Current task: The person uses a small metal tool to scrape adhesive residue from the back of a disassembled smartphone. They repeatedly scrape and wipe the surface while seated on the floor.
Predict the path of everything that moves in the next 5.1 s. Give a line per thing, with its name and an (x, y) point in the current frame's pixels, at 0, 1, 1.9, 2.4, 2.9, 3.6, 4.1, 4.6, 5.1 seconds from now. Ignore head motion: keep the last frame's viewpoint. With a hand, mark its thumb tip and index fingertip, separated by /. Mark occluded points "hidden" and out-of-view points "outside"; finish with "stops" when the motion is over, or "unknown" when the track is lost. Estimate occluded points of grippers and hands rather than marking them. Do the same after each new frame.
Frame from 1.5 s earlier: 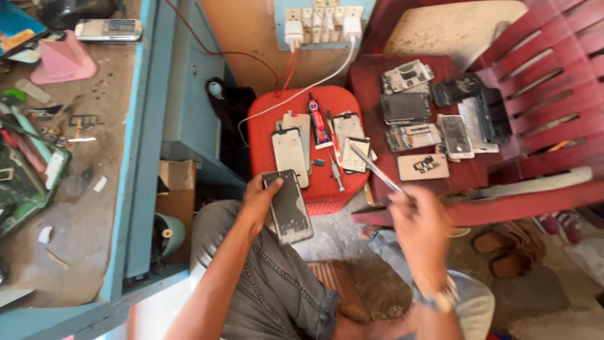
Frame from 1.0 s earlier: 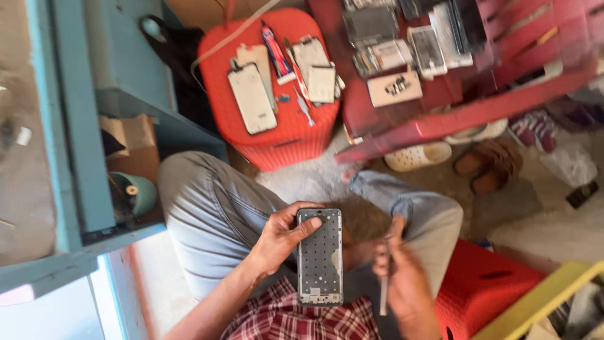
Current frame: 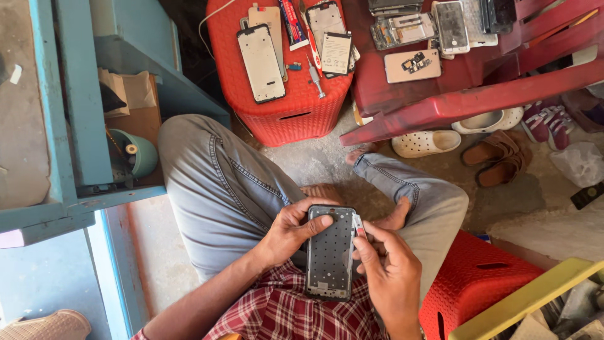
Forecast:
small metal scraping knife: (361, 231) (334, 223) (332, 223) (329, 223) stops
right hand: (358, 240)/(362, 222) (332, 234)/(338, 214) (331, 233)/(336, 215) stops

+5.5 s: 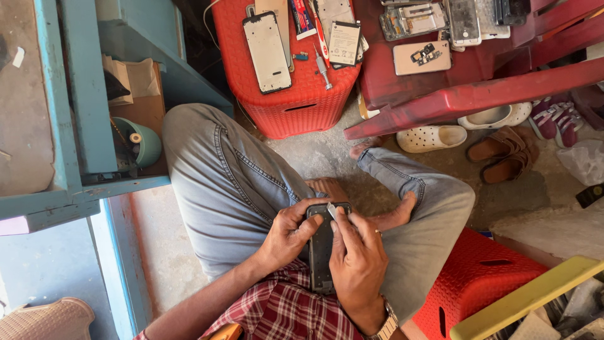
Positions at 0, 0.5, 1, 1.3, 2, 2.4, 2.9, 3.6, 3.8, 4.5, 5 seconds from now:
dark disassembled smartphone frame: (324, 247) (332, 247) (332, 250) (332, 250) (353, 180) (353, 174) (352, 174) (351, 175) (350, 175) (348, 173) (345, 170)
small metal scraping knife: (334, 214) (356, 220) (341, 220) (340, 219) (374, 149) (371, 128) (369, 128) (368, 132) (366, 131) (372, 135) (372, 187)
left hand: (318, 217)/(328, 202) (319, 214)/(331, 200) (322, 218)/(335, 202) (322, 219)/(334, 204) (352, 141)/(365, 144) (350, 135)/(366, 131) (350, 137)/(365, 131) (350, 139)/(364, 133) (349, 138)/(362, 134) (340, 137)/(355, 132) (335, 134)/(350, 128)
right hand: (333, 225)/(340, 210) (357, 230)/(360, 212) (342, 235)/(346, 216) (345, 235)/(345, 215) (375, 157)/(378, 143) (374, 145)/(375, 124) (374, 145)/(373, 125) (376, 150)/(373, 131) (374, 148)/(370, 129) (375, 145)/(379, 133) (383, 184)/(376, 159)

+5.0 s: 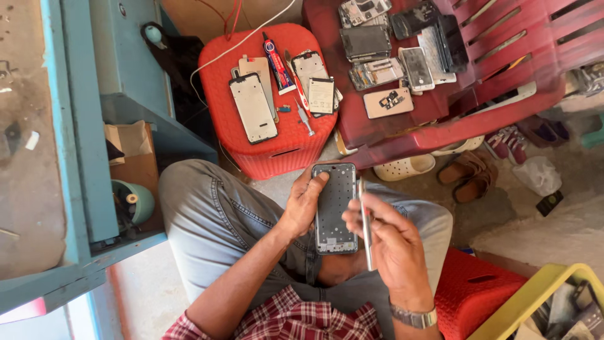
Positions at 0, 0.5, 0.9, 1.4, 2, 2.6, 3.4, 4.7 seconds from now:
dark disassembled smartphone frame: (336, 208) (334, 216) (337, 213) (344, 219) stops
small metal scraping knife: (365, 225) (376, 213) (363, 207) (363, 187) (359, 186) stops
left hand: (323, 176)/(336, 168) (325, 184)/(337, 175) (325, 182)/(336, 175) (330, 189)/(342, 178) stops
right hand: (376, 222)/(366, 198) (351, 236)/(377, 181) (365, 210)/(366, 185) (364, 205)/(368, 187) (360, 205)/(364, 186) stops

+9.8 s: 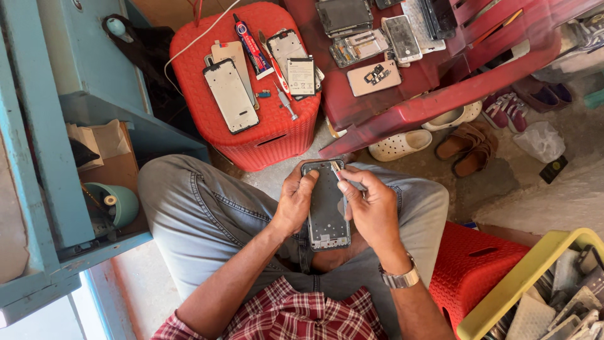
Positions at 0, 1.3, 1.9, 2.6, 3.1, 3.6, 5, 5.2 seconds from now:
dark disassembled smartphone frame: (327, 205) (325, 207) (323, 207) (323, 208) (323, 209) (324, 208) (330, 216) (328, 221)
small metal scraping knife: (340, 175) (342, 176) (341, 175) (343, 178) (344, 178) (344, 179) (358, 157) (369, 158)
left hand: (314, 173)/(323, 168) (314, 174)/(325, 171) (315, 174)/(326, 170) (316, 175)/(326, 172) (317, 176)/(327, 173) (317, 176)/(327, 173) (324, 177)/(336, 174) (319, 180)/(336, 176)
right hand: (340, 184)/(340, 174) (342, 187)/(343, 174) (344, 184)/(347, 175) (346, 188)/(345, 175) (348, 188)/(346, 177) (347, 188)/(345, 178) (350, 168)/(346, 164) (355, 169)/(347, 167)

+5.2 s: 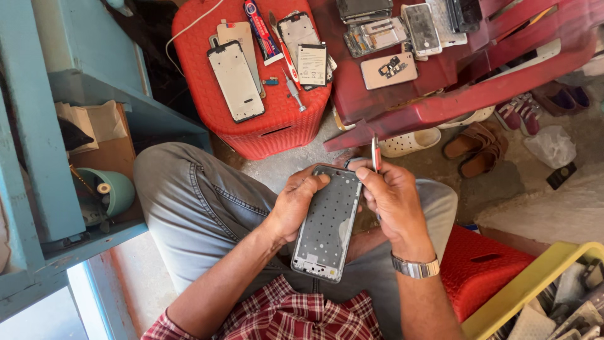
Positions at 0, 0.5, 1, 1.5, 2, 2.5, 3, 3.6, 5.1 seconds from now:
small metal scraping knife: (377, 161) (378, 160) (380, 159) (379, 162) (353, 182) (346, 182) stops
right hand: (361, 172)/(353, 169) (361, 173)/(353, 170) (363, 177)/(355, 170) (360, 175)/(353, 169) (353, 190)/(357, 169) (346, 194)/(355, 174) stops

